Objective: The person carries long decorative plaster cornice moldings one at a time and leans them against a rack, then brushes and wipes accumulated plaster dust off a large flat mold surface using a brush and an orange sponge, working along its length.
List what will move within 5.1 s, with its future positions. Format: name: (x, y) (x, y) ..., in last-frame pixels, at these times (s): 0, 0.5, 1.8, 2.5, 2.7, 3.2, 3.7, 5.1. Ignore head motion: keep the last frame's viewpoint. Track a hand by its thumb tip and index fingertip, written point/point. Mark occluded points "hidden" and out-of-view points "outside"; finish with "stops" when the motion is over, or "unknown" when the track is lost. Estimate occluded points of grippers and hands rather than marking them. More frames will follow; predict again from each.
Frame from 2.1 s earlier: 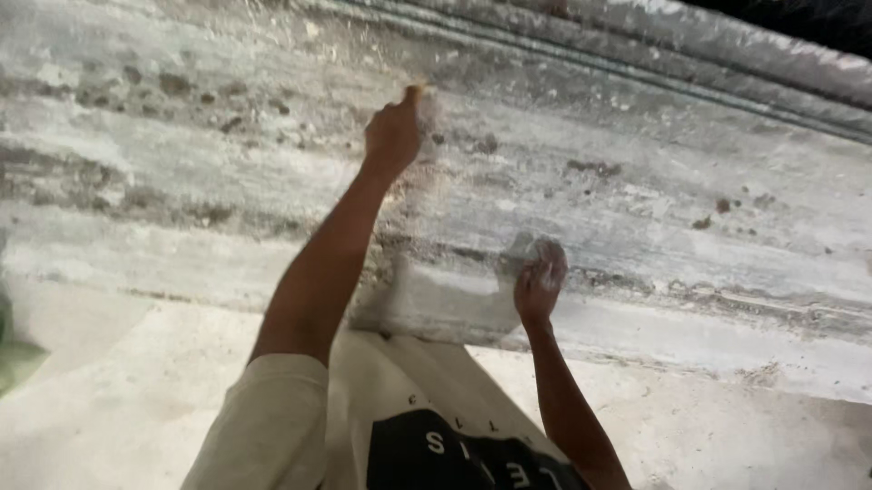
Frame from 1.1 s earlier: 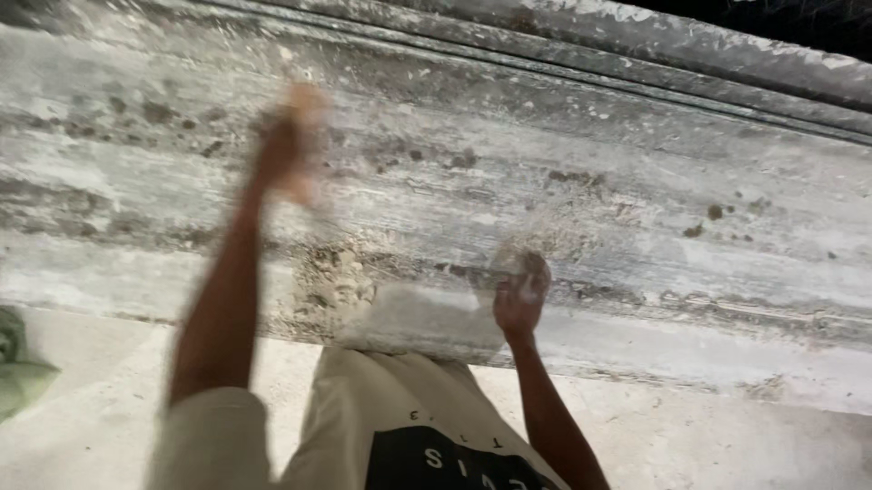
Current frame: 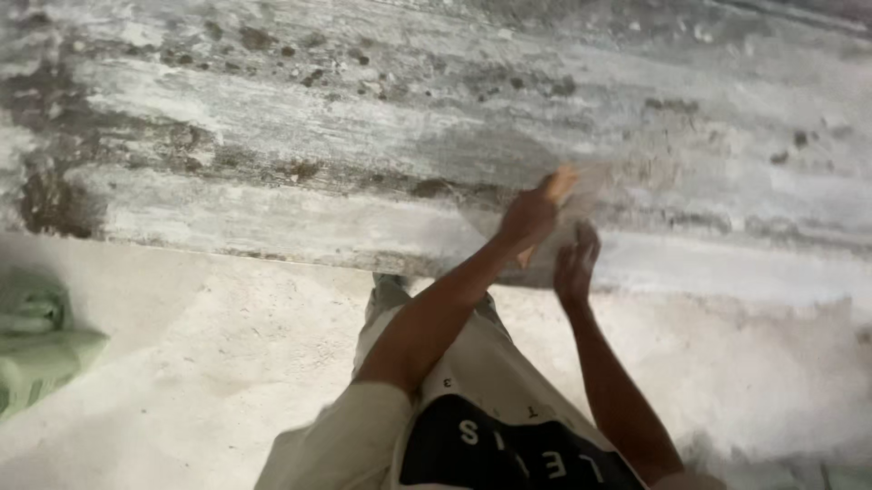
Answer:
orange plastic scraper: (549, 204) (316, 243) (442, 263) (540, 265) (501, 266) (536, 245) (669, 242) (576, 149)
left hand: (563, 198)/(563, 188) (342, 251)/(343, 251) (439, 266)/(455, 265) (528, 281)/(546, 282) (494, 286)/(510, 285) (526, 260)/(525, 243) (677, 231)/(662, 200) (584, 137)/(578, 115)
right hand: (565, 236)/(580, 214) (525, 329)/(529, 315) (559, 341)/(550, 328) (600, 355)/(596, 342) (631, 366)/(625, 355) (719, 310)/(716, 300) (694, 267)/(709, 248) (708, 257)/(735, 242)

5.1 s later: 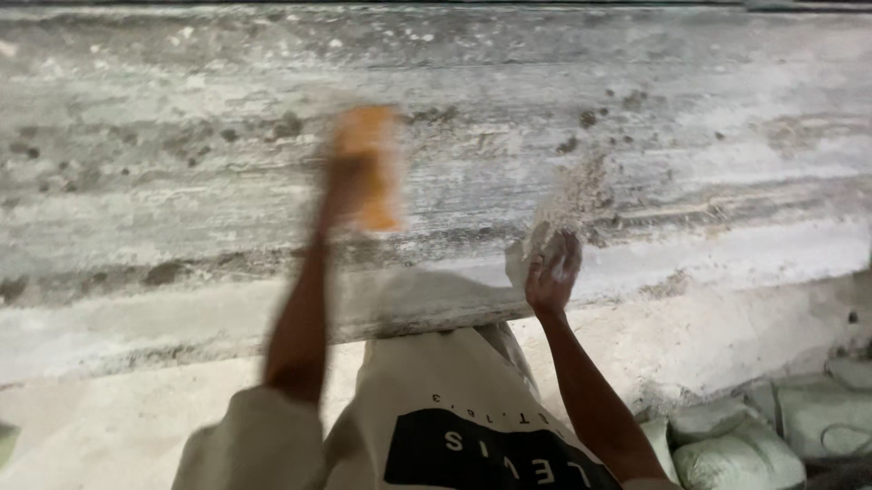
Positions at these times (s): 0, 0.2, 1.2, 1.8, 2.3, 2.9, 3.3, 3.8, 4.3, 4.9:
orange plastic scraper: (369, 167) (542, 186) (537, 156) (671, 167) (343, 292) (506, 297) (492, 302) (547, 297) (627, 291) (595, 232)
left hand: (372, 154)/(362, 129) (558, 161)/(560, 123) (530, 146)/(531, 129) (665, 178)/(663, 163) (344, 285)/(337, 269) (503, 322)/(513, 315) (491, 317)/(493, 314) (540, 317)/(547, 310) (637, 309)/(631, 307) (600, 249)/(594, 245)
right hand: (537, 254)/(561, 232) (550, 247)/(569, 225) (649, 211)/(661, 188) (681, 203)/(698, 174) (670, 292)/(661, 283) (646, 312)/(611, 297) (646, 320)/(610, 301) (644, 315)/(615, 297) (682, 325)/(663, 304) (682, 298)/(682, 289)

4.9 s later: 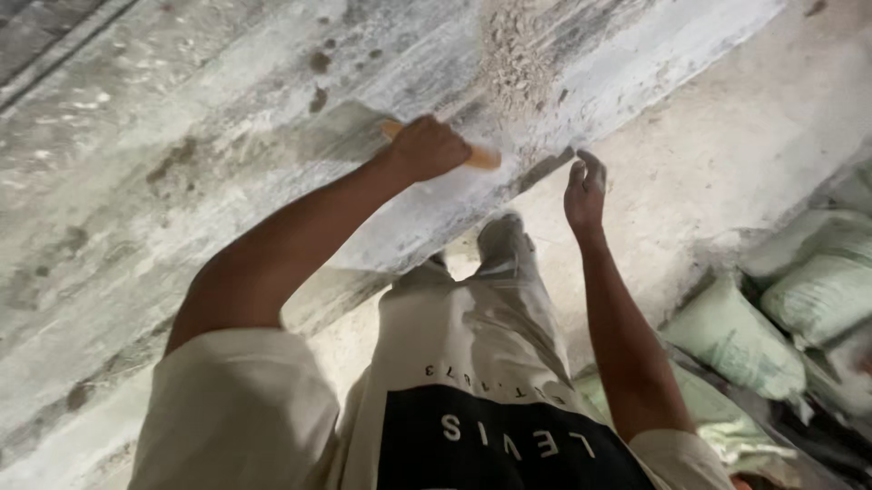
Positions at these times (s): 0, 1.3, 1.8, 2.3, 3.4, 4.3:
orange plastic scraper: (443, 146) (561, 50) (623, 20) outside (648, 3) outside
left hand: (457, 160)/(452, 159) (573, 68)/(569, 65) (630, 29)/(621, 30) outside (606, 35)/(632, 3) outside
right hand: (576, 158)/(579, 147) (682, 24)/outside (688, 26)/(696, 2) (685, 30)/(682, 22) (678, 30)/(696, 10) (654, 30)/outside

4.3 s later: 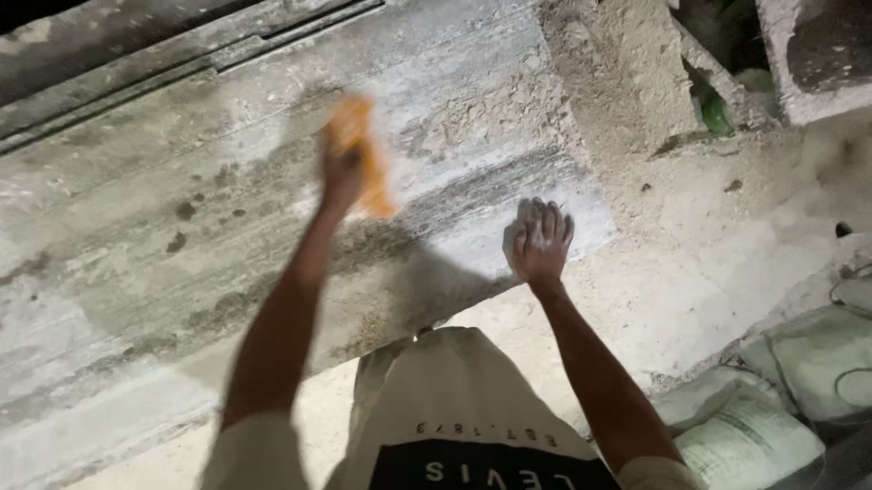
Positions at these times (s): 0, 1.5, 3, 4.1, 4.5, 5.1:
orange plastic scraper: (360, 155) (464, 103) (380, 284) (471, 274) (589, 159) (588, 89)
left hand: (369, 124)/(340, 100) (463, 72)/(429, 49) (404, 302)/(389, 280) (490, 274)/(491, 277) (623, 181)/(626, 178) (568, 105)/(588, 78)
right hand: (523, 223)/(536, 197) (525, 208)/(537, 179) (521, 188)/(532, 160) (599, 307)/(595, 297) (620, 235)/(611, 228) (585, 177)/(577, 170)

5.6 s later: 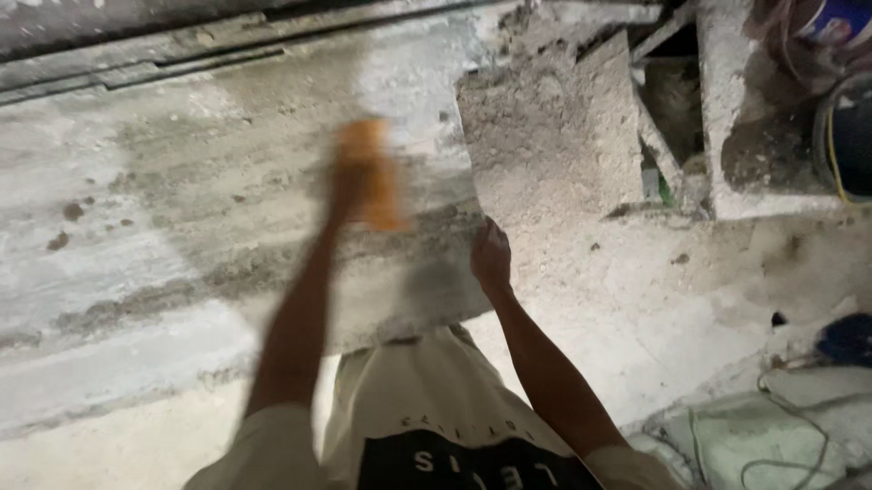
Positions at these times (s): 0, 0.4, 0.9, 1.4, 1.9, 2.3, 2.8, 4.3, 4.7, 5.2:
orange plastic scraper: (372, 173) (411, 145) (494, 149) (409, 130) (470, 151) (509, 230) (139, 361) outside outside outside
left hand: (379, 162)/(373, 129) (420, 125)/(411, 96) (502, 133)/(501, 117) (419, 115)/(412, 76) (484, 148)/(484, 112) (523, 234)/(526, 204) (124, 343)/(94, 345) outside outside outside
right hand: (477, 216)/(483, 204) (502, 216)/(496, 211) (503, 221)/(498, 216) (499, 223)/(496, 210) (505, 224)/(503, 207) (525, 215)/(527, 207) (468, 185)/(472, 181) outside outside outside

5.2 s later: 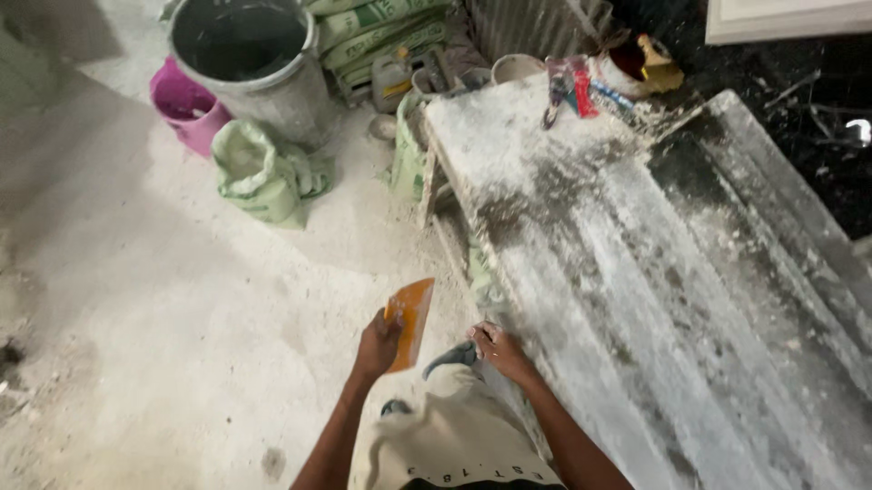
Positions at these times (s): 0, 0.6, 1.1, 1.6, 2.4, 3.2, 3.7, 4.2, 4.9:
orange plastic scraper: (407, 324) (445, 207) (493, 119) (539, 98) (569, 117) stops
long green cornice mold: (804, 279) (804, 279) (804, 279) (804, 279) (804, 279) outside outside outside outside
left hand: (401, 317)/(394, 305) (430, 209)/(425, 209) (480, 120)/(480, 122) (538, 94)/(530, 96) (549, 117)/(549, 118) (699, 223)/(724, 215) (660, 235)/(680, 234) (507, 313)/(513, 320) (464, 240)/(471, 234)
right hand: (471, 327)/(467, 334) (524, 249)/(520, 262) (553, 215)/(552, 217) (557, 257)/(554, 261) (592, 286)/(604, 287) (606, 317)/(631, 327) (605, 307)/(631, 319) outside outside/(629, 476)

